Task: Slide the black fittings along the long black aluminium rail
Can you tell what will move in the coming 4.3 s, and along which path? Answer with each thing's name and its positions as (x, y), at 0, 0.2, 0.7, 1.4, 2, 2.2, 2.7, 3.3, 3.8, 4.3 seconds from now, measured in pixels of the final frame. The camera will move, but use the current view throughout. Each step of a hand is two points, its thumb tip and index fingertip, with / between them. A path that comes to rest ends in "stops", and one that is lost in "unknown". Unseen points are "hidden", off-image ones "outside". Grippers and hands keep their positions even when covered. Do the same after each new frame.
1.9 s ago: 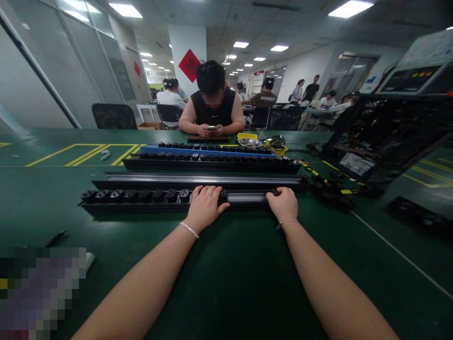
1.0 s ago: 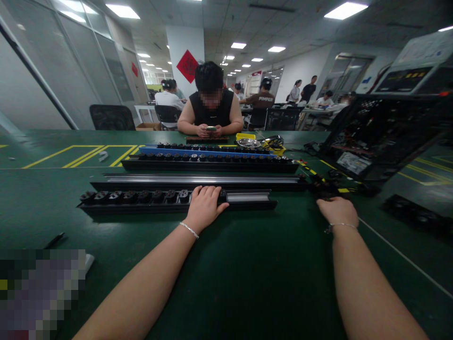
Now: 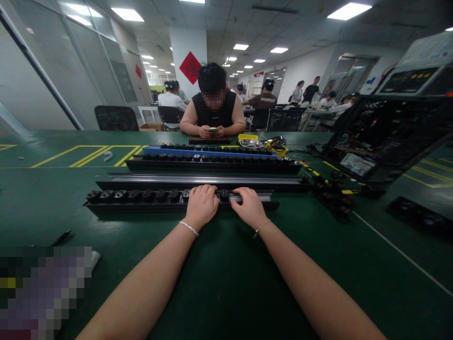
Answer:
black plastic fitting: (224, 195) (227, 194) (229, 195) (236, 194) (239, 194) (240, 194) (244, 194) (249, 194) (249, 195) (253, 195)
right hand: (233, 199)/(232, 192) (222, 195)/(226, 191) (225, 197)/(227, 195) (233, 196)/(235, 195) (236, 196)/(237, 194) (237, 196)/(239, 195) (242, 195)/(243, 195) (245, 196)/(246, 194) (245, 196)/(246, 195) (249, 196)/(250, 194)

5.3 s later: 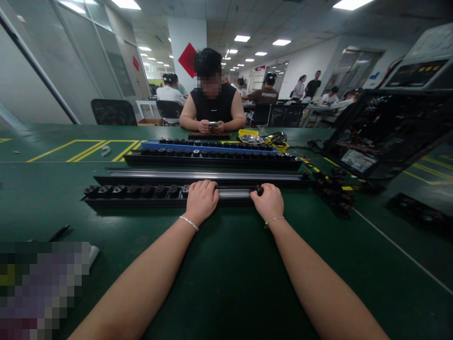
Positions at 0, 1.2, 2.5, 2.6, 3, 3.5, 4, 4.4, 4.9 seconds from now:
black plastic fitting: (260, 190) (270, 190) (290, 190) (301, 191) (318, 198) hidden hidden hidden hidden
left hand: (217, 190)/(218, 186) (217, 190)/(217, 186) (217, 190)/(218, 186) (217, 190)/(218, 186) (217, 190)/(218, 186) (217, 191)/(217, 186) (208, 193)/(208, 189) (208, 199)/(204, 201) (205, 202)/(206, 200)
right hand: (256, 191)/(258, 188) (265, 191)/(267, 188) (282, 191)/(286, 190) (293, 191)/(297, 191) (310, 199)/(316, 198) (314, 196)/(322, 192) (276, 186)/(276, 189) (221, 195)/(221, 188) (211, 192)/(214, 185)

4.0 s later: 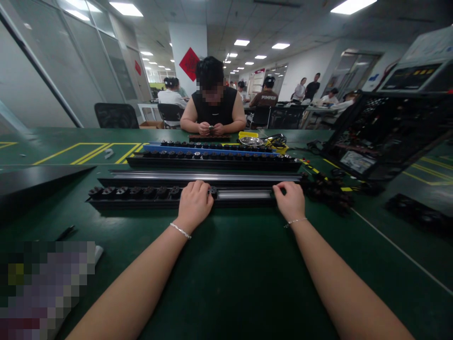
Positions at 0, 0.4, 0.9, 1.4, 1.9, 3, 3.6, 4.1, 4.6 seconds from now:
black plastic fitting: (213, 192) (213, 192) (216, 191) (217, 191) (220, 190) (229, 190) (231, 191) (233, 190) (237, 190)
left hand: (209, 194)/(209, 191) (209, 200)/(205, 202) (206, 203)/(207, 201) (204, 200)/(208, 199) stops
right hand: (276, 187)/(276, 190) (221, 196)/(222, 190) (212, 193)/(215, 187) (213, 192)/(215, 187) (216, 192)/(219, 188) (228, 191)/(229, 188) (229, 191)/(231, 188) (231, 191)/(233, 188) (235, 191)/(236, 188)

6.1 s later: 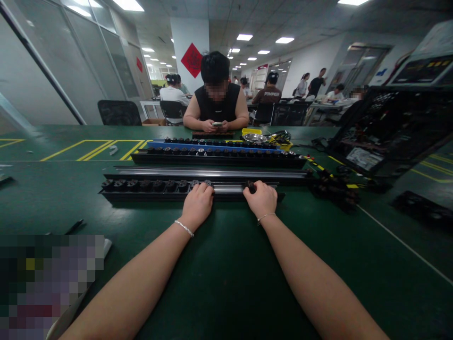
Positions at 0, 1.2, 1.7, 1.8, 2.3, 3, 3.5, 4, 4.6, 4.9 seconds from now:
black plastic fitting: (252, 188) (262, 187) (265, 187) (266, 187) (269, 187) (276, 186) (280, 186) (286, 186) (330, 198) hidden
right hand: (248, 188)/(252, 190) (258, 188)/(261, 189) (262, 188)/(265, 189) (262, 188)/(266, 189) (265, 188)/(270, 188) (271, 187)/(276, 188) (275, 187)/(281, 188) (282, 188)/(287, 189) (320, 198)/(332, 200) (324, 200)/(344, 201)

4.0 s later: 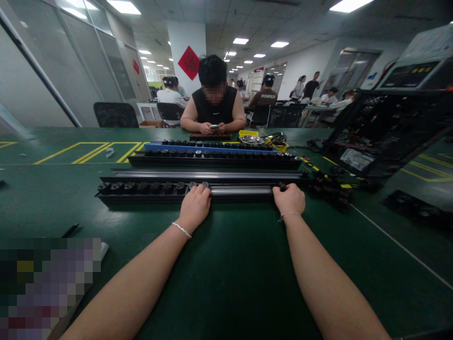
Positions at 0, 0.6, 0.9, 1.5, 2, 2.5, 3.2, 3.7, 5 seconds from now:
black plastic fitting: (282, 187) (325, 198) hidden hidden hidden hidden hidden hidden hidden
black plastic fitting: (206, 186) (206, 186) (206, 186) (206, 186) (208, 188) (212, 187) (215, 187) (219, 187) (227, 187)
left hand: (208, 198)/(210, 196) (209, 198)/(210, 196) (207, 197)/(211, 194) (199, 196)/(201, 195) (194, 197)/(196, 196) stops
right hand: (278, 188)/(283, 189) (316, 198)/(327, 200) (319, 200)/(338, 201) (215, 193)/(216, 187) (203, 189)/(208, 183) (207, 189)/(211, 186) (212, 189)/(215, 187) (216, 188)/(219, 186) (224, 189)/(227, 187)

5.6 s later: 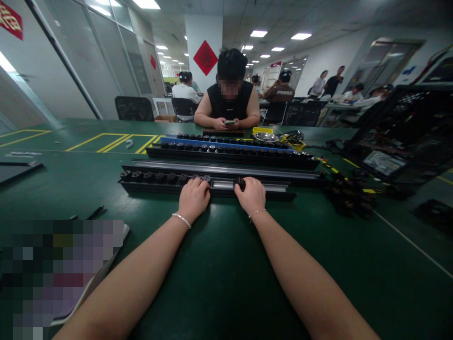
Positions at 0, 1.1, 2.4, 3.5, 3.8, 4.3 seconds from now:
black plastic fitting: (241, 184) (250, 184) (260, 185) (271, 185) (276, 185) (278, 185)
right hand: (238, 185)/(241, 182) (248, 185)/(250, 183) (257, 186)/(258, 183) (268, 186)/(269, 184) (272, 185)/(275, 184) (275, 186)/(277, 184)

